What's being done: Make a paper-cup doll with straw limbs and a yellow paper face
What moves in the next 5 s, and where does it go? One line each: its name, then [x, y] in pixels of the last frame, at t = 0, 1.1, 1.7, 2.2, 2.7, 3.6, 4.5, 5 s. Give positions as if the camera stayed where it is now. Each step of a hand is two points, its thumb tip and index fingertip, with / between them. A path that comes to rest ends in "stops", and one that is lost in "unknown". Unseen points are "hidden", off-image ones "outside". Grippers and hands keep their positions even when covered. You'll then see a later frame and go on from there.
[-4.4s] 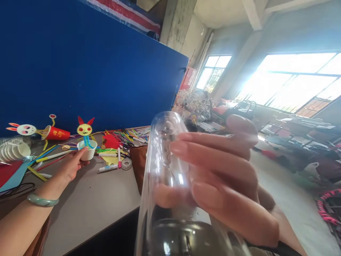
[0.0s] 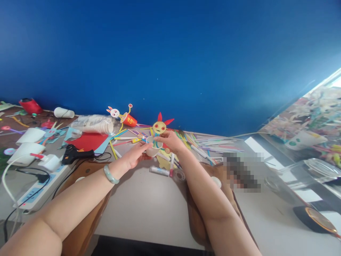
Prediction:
yellow-faced paper-cup doll: [155, 142] [148, 130] [149, 129] [148, 132] [148, 131] [153, 143] stops
left hand: [153, 142]/[154, 146] [143, 133]/[146, 132] [141, 131]/[143, 131] [141, 132]/[143, 132] unknown
right hand: [153, 139]/[154, 138] [146, 141]/[147, 134] [146, 141]/[147, 133] [146, 142]/[147, 134] [144, 142]/[147, 135] [154, 136]/[155, 135] [155, 138]/[155, 136] [154, 140]/[155, 139]

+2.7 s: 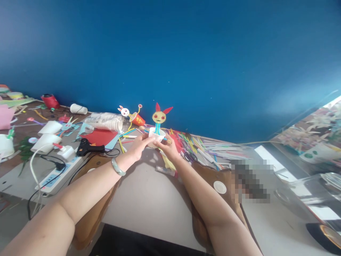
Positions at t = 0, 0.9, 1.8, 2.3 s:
yellow-faced paper-cup doll: [157, 132] [161, 143] stops
right hand: [153, 142]/[156, 135] [163, 137]/[164, 136] [164, 138]/[164, 137] [162, 140]/[163, 140]

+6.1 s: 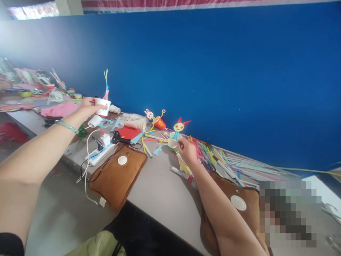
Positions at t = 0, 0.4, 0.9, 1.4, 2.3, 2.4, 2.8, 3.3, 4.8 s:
yellow-faced paper-cup doll: [175, 137] [177, 138] [177, 134] [171, 133] [166, 127] [166, 127] [167, 128] stops
blue rabbit paper-cup doll: [103, 104] [153, 117] [158, 123] [155, 124] [154, 124] [155, 124] [157, 125] stops
left hand: [107, 109]/[102, 104] [153, 122]/[150, 118] [158, 129]/[154, 123] [160, 129]/[154, 125] [158, 132]/[152, 126] [158, 132]/[151, 126] [157, 133]/[151, 125] [156, 133]/[154, 128] [112, 104]/[109, 103]
right hand: [178, 144]/[177, 143] [179, 143]/[178, 143] [178, 143]/[177, 140] [175, 138]/[174, 139] [168, 133]/[168, 129] [168, 133]/[169, 128] [170, 136]/[172, 129] [170, 136]/[171, 129] [198, 167]/[195, 160]

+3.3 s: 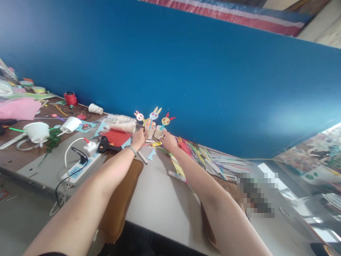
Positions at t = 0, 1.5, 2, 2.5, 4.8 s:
red-faced paper-cup doll: [70, 125] [70, 125] [74, 123] [73, 110] [183, 140]
left hand: [147, 136]/[144, 131] [94, 104]/[91, 103] [88, 122]/[76, 119] [76, 108]/[73, 108] [178, 148]/[179, 149]
right hand: [162, 138]/[162, 131] [194, 170]/[191, 162] [210, 177]/[206, 171] [203, 178]/[198, 175] unknown

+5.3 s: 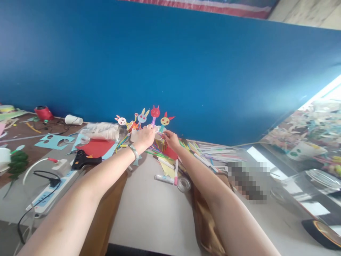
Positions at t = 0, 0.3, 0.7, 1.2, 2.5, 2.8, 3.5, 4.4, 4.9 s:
yellow-faced paper-cup doll: [161, 131] [162, 132] [158, 132] [158, 132] [147, 130] [146, 131] [147, 128] stops
blue rabbit paper-cup doll: [140, 125] [140, 125] [140, 125] [140, 130] [122, 132] [119, 132] [116, 135] [125, 134] [131, 133]
red-faced paper-cup doll: [153, 127] [150, 128] [149, 129] [135, 130] stops
left hand: [154, 132]/[155, 131] [153, 130]/[155, 128] [150, 133]/[147, 119] [140, 137]/[137, 127] [129, 140]/[121, 127] [127, 138]/[121, 124] [119, 136]/[120, 125] [122, 130]/[119, 136] [126, 132]/[122, 136]
right hand: [163, 134]/[161, 135] [164, 135]/[163, 136] [162, 136]/[160, 136] [160, 136]/[160, 135] [150, 134]/[150, 133] [149, 133]/[149, 134] [155, 137]/[156, 127] [182, 164]/[179, 159] [178, 168]/[175, 166]

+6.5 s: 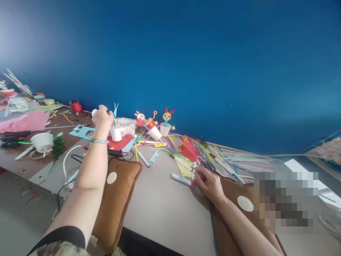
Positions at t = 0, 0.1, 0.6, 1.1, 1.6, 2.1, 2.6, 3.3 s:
blue rabbit paper-cup doll: [116, 130] [119, 134] [118, 143] [118, 143] [118, 143] [118, 143] [113, 148] hidden
red-faced paper-cup doll: [153, 132] [153, 132] [155, 133] [153, 131] [110, 122] hidden hidden [91, 142]
left hand: [112, 111]/[108, 109] [124, 112]/[123, 111] [150, 137]/[152, 132] [148, 130]/[153, 126] [108, 122]/[114, 119] unknown
right hand: [196, 172]/[194, 171] [196, 172]/[194, 171] [196, 172]/[193, 171] [196, 173]/[192, 171] [196, 174]/[191, 171] [195, 175]/[190, 172] [194, 175]/[189, 172] [191, 175]/[187, 172]

